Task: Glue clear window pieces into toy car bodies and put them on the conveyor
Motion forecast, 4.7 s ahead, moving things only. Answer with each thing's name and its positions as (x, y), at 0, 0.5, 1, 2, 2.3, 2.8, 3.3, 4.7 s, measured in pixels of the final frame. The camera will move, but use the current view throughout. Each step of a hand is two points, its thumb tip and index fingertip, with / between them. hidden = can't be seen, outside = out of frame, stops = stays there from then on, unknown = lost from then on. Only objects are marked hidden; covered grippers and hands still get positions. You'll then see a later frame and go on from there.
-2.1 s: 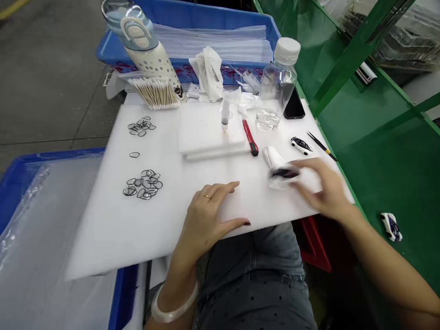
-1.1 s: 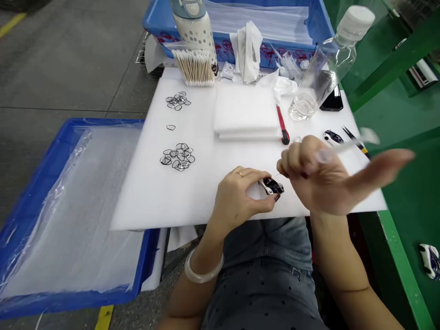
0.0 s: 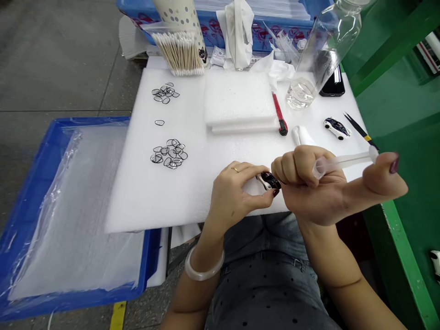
glue syringe: (323, 166) (292, 50) (262, 71) stops
white wiping cloth: (302, 137) (304, 151) (305, 157) (315, 160) (320, 169) (316, 165) (318, 157) (352, 137)
clear black-rimmed window piece: hidden hidden hidden hidden hidden hidden (226, 160) (252, 180)
left hand: (270, 188)/(270, 177) (269, 198)/(271, 177) (266, 193)/(268, 172) (179, 151)/(192, 154) (208, 162)/(223, 158) (219, 162)/(223, 162) (215, 161)/(229, 155) (252, 174)/(254, 169)
right hand: (376, 143)/(316, 185) outside/(280, 71) (305, 129)/(306, 135) (323, 125)/(319, 143) (315, 161)/(322, 155) (324, 133)/(322, 155) (324, 136)/(331, 135) (387, 113)/(372, 127)

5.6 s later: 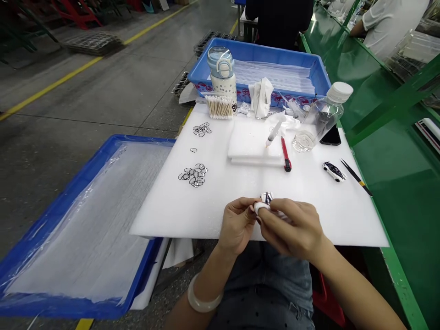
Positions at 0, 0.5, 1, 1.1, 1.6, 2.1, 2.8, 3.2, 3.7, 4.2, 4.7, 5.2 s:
white and black toy car: (267, 202) (267, 202) (269, 206) (269, 207) (269, 207) (270, 208) stops
white wiping cloth: (262, 209) (313, 215) (288, 211) (287, 211) (286, 210) (310, 191) (309, 188) (309, 188) (309, 188) (309, 188) (309, 188) (304, 211)
left hand: (260, 208)/(257, 202) (267, 215)/(268, 209) (268, 212)/(269, 202) (267, 211)/(269, 201) (266, 211)/(269, 202) (266, 213)/(272, 196) (265, 215)/(266, 191) (264, 213)/(266, 191) (266, 212)/(266, 191) (271, 222)/(276, 196) (267, 214)/(268, 205) (268, 214)/(267, 204)
right hand: (267, 215)/(262, 213) (300, 212)/(303, 209) (280, 210)/(280, 209) (280, 209)/(280, 209) (277, 207)/(279, 208) (308, 188)/(304, 185) (276, 209)/(277, 209) (277, 208)/(278, 210) (282, 209)/(277, 208) (283, 214)/(279, 210) (313, 167)/(316, 170) (288, 211)/(287, 210)

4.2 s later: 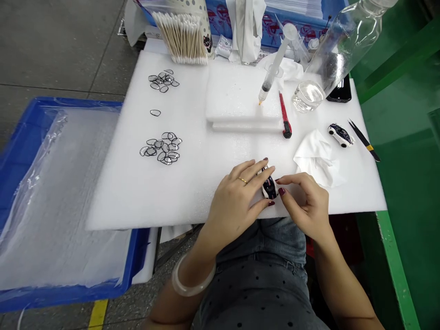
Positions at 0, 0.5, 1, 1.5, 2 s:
white wiping cloth: (318, 157) (318, 157) (311, 186) (304, 185) (326, 159)
left hand: (269, 198)/(275, 169) (265, 190)/(265, 180) (265, 190)/(265, 179) (261, 189)/(265, 180) (262, 190)/(265, 177)
right hand: (283, 190)/(279, 185) (321, 131)/(324, 135) (290, 186)/(289, 185) (274, 195)/(271, 193) (322, 159)/(315, 151)

